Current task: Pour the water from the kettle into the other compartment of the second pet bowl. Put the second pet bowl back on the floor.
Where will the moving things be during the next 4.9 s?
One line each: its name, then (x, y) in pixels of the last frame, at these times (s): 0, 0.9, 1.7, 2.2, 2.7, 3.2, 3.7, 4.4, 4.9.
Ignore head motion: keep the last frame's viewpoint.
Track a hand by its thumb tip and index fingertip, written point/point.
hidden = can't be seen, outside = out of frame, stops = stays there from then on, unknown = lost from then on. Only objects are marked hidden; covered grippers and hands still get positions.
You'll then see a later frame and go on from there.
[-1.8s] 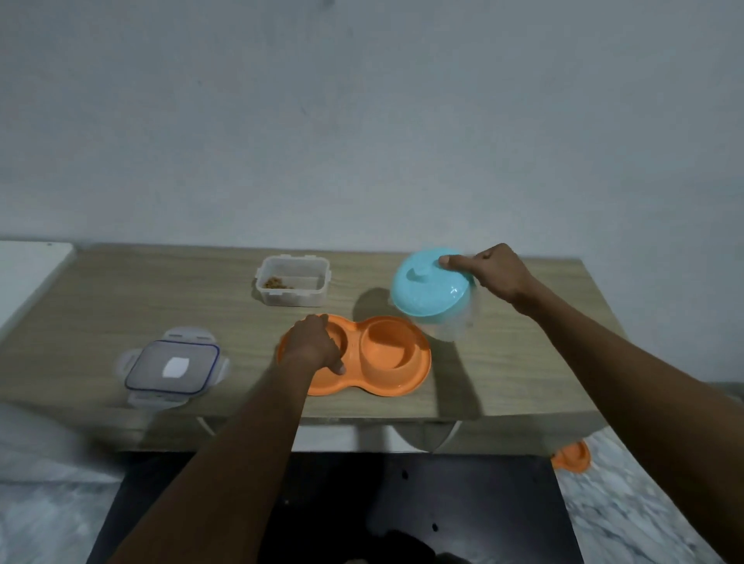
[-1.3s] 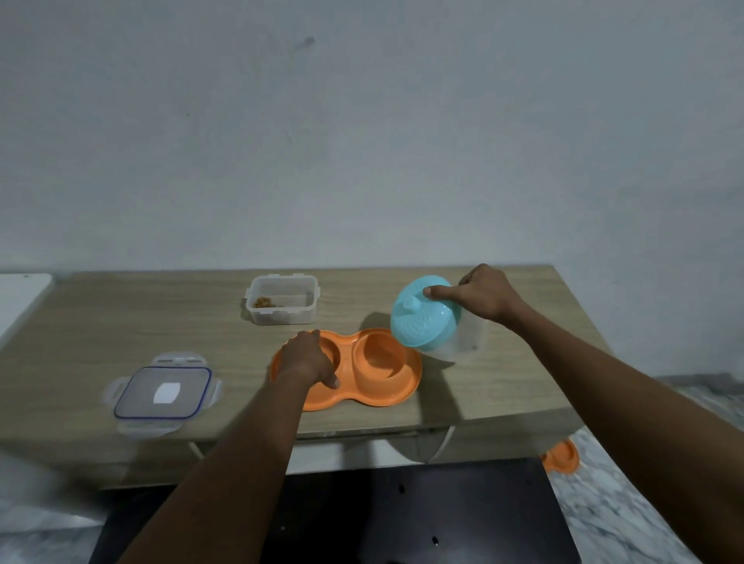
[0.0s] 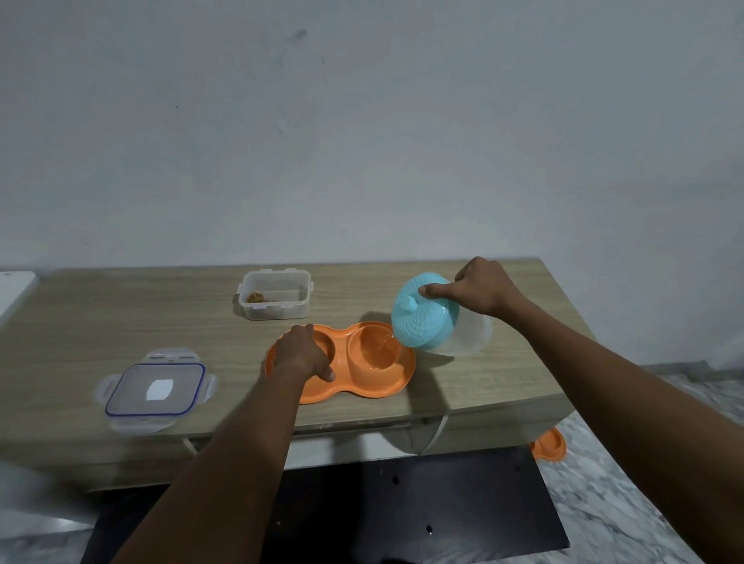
clear plastic jug with blue lid: (439, 316) (441, 314) (425, 297) (384, 273) stops
orange double pet bowl: (342, 362) (342, 362) (342, 362) (342, 362) (342, 362) (341, 361) (343, 359) (424, 349) (649, 331)
left hand: (334, 379)/(307, 329) (335, 380)/(307, 330) (334, 378)/(305, 324) (335, 377)/(306, 326) (335, 378)/(305, 326) (339, 377)/(304, 324) (284, 352)/(278, 351) (379, 340)/(361, 332) (617, 320)/(594, 312)
right hand: (422, 290)/(472, 295) (422, 287)/(473, 290) (431, 268)/(465, 291) (399, 244)/(410, 270) (407, 247)/(412, 270) (402, 337)/(401, 354) (400, 351)/(400, 361) (487, 340)/(488, 342) (730, 330)/(716, 329)

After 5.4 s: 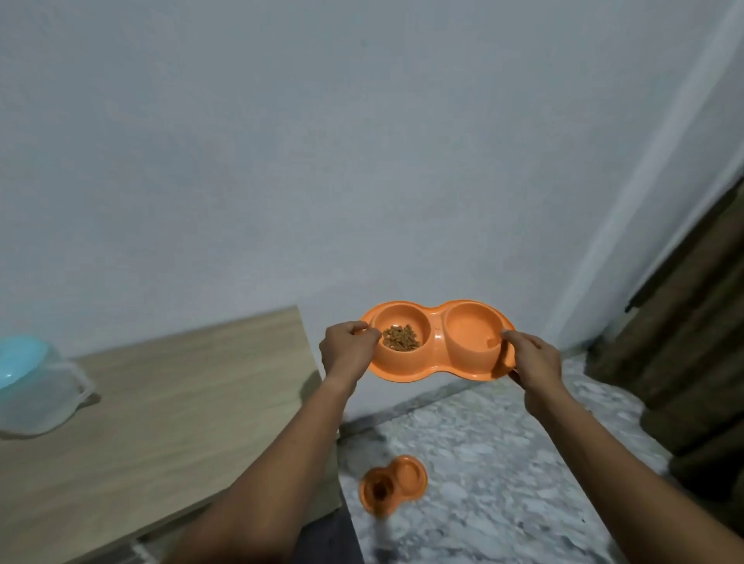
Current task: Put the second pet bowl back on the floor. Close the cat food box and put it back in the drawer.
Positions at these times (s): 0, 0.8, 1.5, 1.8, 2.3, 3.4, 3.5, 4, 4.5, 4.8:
orange double pet bowl: (436, 341) (492, 370) (457, 444) stops
left hand: (378, 329)/(371, 323) (468, 377)/(456, 372) (439, 452)/(435, 449) (440, 453)/(432, 449) (454, 414)/(444, 407) (360, 375)/(350, 348) (309, 386)/(301, 356) outside outside outside
right hand: (503, 333)/(504, 336) (524, 362)/(520, 359) (479, 436)/(477, 434) (475, 433)/(476, 437) (479, 405)/(483, 402) (420, 354)/(418, 337) (374, 359)/(376, 339) (44, 440)/(72, 407) outside outside

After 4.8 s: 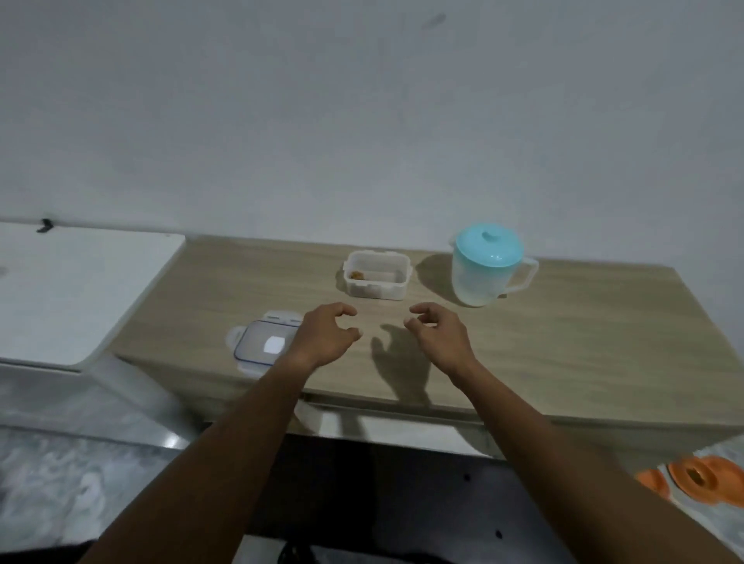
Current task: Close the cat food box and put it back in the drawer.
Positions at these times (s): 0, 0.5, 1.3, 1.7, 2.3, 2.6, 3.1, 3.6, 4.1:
clear box lid with blue seal: (270, 344) (274, 344) (318, 301) (359, 273) (383, 286) (379, 267) stops
left hand: (363, 330)/(357, 312) (239, 330)/(239, 315) (282, 288)/(287, 288) (314, 272)/(322, 271) (347, 281)/(338, 270) (348, 266)/(336, 254) (350, 265)/(339, 260) (350, 263)/(341, 261) (348, 265)/(347, 270)
right hand: (408, 320)/(409, 311) (305, 340)/(315, 334) (355, 305)/(350, 305) (402, 275)/(398, 267) (417, 297)/(425, 280) (405, 270)/(413, 263) (403, 270)/(406, 261) (402, 267)/(411, 268) (404, 270)/(403, 274)

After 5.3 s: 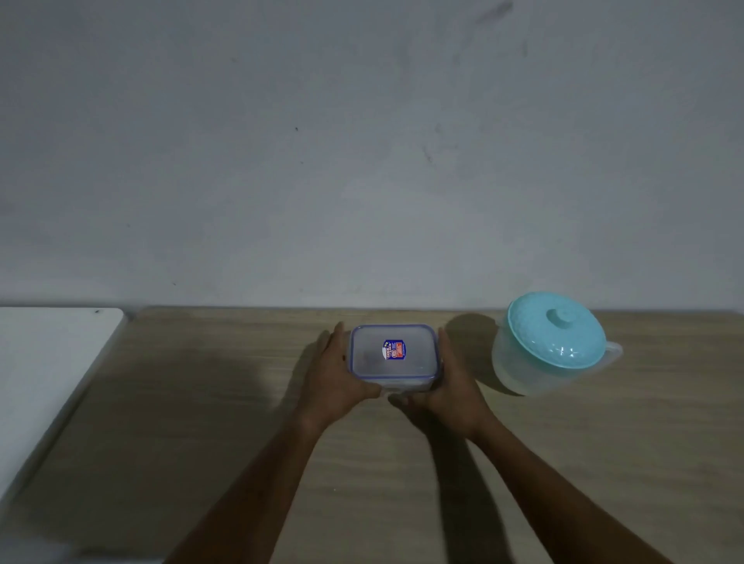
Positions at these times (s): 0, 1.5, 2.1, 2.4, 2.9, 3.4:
clear box lid with blue seal: (394, 351) outside outside outside (366, 520) (362, 506)
clear plastic cat food box: (394, 362) outside outside outside (363, 540) (361, 526)
left hand: (383, 393)/(348, 327) outside outside outside (349, 544)/(337, 561) (344, 531)/(337, 532)
right hand: (395, 400)/(418, 332) outside outside outside (374, 543)/(387, 519) (375, 527)/(395, 530)

